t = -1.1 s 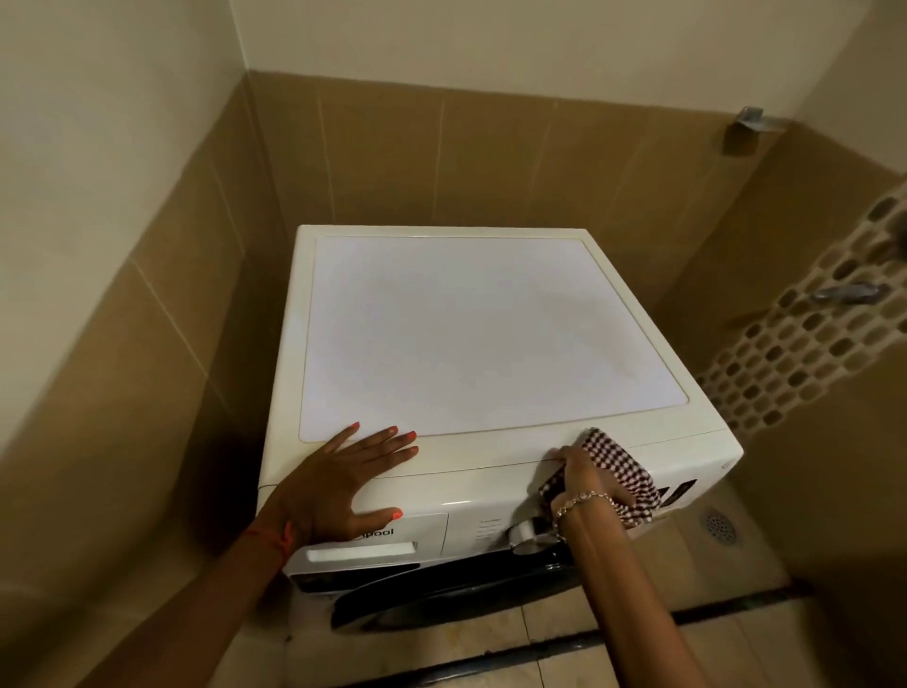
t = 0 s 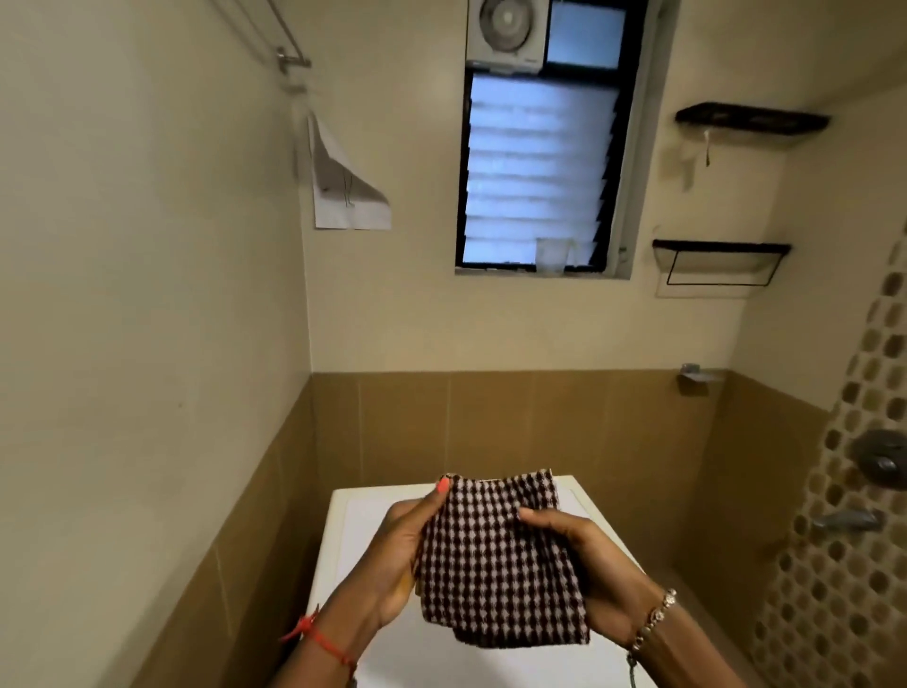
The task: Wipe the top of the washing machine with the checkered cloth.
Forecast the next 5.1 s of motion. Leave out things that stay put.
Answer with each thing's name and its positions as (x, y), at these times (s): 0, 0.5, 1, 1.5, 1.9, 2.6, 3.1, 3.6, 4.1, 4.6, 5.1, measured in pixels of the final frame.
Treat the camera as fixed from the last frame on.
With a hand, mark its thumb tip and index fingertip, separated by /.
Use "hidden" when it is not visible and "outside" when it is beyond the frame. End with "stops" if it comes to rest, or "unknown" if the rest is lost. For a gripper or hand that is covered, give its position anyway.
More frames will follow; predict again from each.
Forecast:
checkered cloth: (502, 560) (523, 495) (579, 490) (640, 520) (779, 552) outside (820, 389) (769, 311) (731, 259) (695, 234) (690, 239)
left hand: (450, 486)/(479, 507) (498, 457)/(497, 464) (551, 441)/(542, 441) (612, 468)/(604, 475) (743, 495)/(716, 504) outside/(893, 453) (808, 380)/(802, 382) (759, 302)/(758, 302) (725, 251)/(716, 251) (692, 224)/(688, 226) (680, 234)/(671, 234)
right hand: (511, 529)/(491, 534) (548, 454)/(535, 460) (613, 446)/(595, 455) (678, 477)/(657, 490) (821, 514)/(800, 533) outside (840, 381)/(823, 385) (785, 305)/(772, 305) (747, 254)/(735, 253) (708, 229)/(702, 225) (702, 239)/(712, 238)

